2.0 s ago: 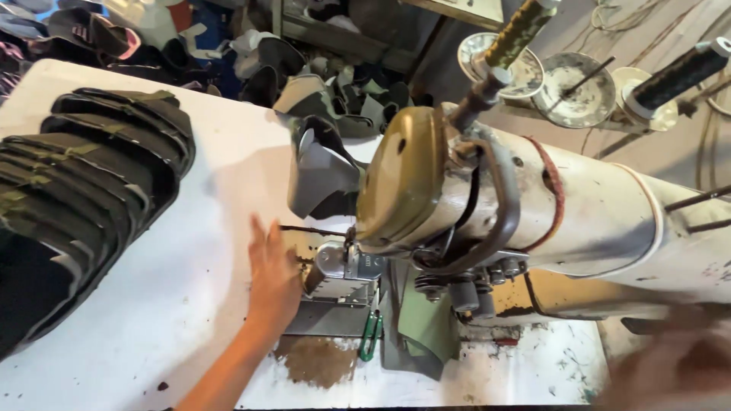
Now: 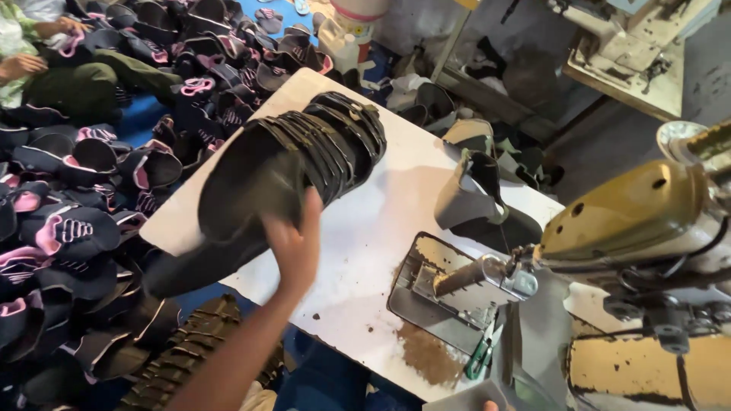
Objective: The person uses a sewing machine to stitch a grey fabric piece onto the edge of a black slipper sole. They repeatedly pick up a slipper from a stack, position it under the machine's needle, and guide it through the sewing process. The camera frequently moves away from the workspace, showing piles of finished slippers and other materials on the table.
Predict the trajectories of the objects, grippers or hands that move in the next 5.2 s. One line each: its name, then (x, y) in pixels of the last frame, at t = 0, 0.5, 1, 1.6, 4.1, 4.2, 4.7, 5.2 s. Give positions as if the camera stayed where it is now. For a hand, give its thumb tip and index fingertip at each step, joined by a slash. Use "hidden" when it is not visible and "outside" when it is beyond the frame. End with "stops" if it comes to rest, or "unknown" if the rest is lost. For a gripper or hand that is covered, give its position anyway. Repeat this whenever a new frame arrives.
black slipper upper with green trim: (228, 245) (341, 325) (377, 335) (392, 310) (449, 248) (437, 257) (439, 256) (417, 278)
grey fabric piece: hidden outside outside outside (473, 324) (456, 325) stops
left hand: (312, 209)/(303, 205) (379, 410)/(374, 378) outside/(405, 405) (426, 409)/(425, 380) (462, 326)/(440, 289) (438, 331)/(431, 302) (453, 350)/(477, 336) (458, 350)/(487, 323)

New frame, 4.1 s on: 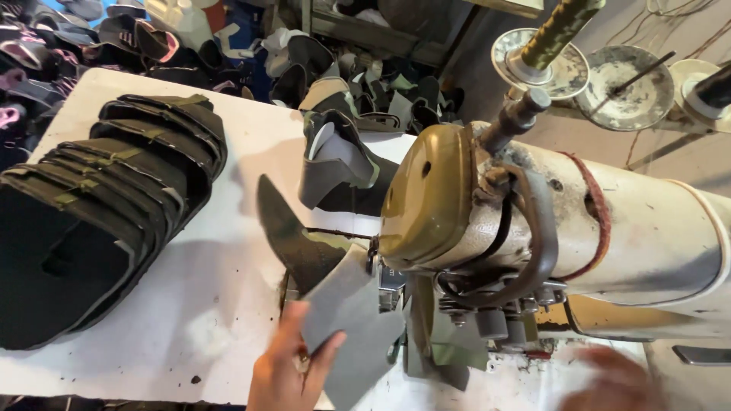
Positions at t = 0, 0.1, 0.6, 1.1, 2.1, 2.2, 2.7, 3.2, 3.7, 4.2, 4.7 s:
black slipper upper with green trim: (303, 245) (305, 253) (297, 256) (284, 289) (313, 303) (312, 306) (280, 257) (243, 250) (258, 297) (258, 317) (290, 336)
grey fabric piece: (352, 325) (347, 324) (337, 320) (347, 318) (323, 269) (322, 272) (324, 286) (319, 246) (314, 273) (312, 263) (326, 296)
left hand: (337, 335)/(305, 297) (325, 339)/(312, 308) (325, 372)/(343, 350) (325, 374)/(353, 330) (320, 341)/(300, 321) (330, 332)/(299, 310) (326, 362)/(344, 324) (308, 301)/(331, 277) (333, 349)/(349, 302) (345, 322)/(353, 278) (369, 347)/(373, 323)
right hand: (539, 377)/(554, 348) (481, 348)/(467, 324) (406, 348)/(393, 311) (392, 374)/(375, 348) (381, 335)/(354, 325) (380, 326)/(354, 323) (339, 345)/(340, 308) (282, 330)/(274, 303) (339, 349)/(332, 347) (346, 343)/(342, 311) (399, 333)/(390, 317)

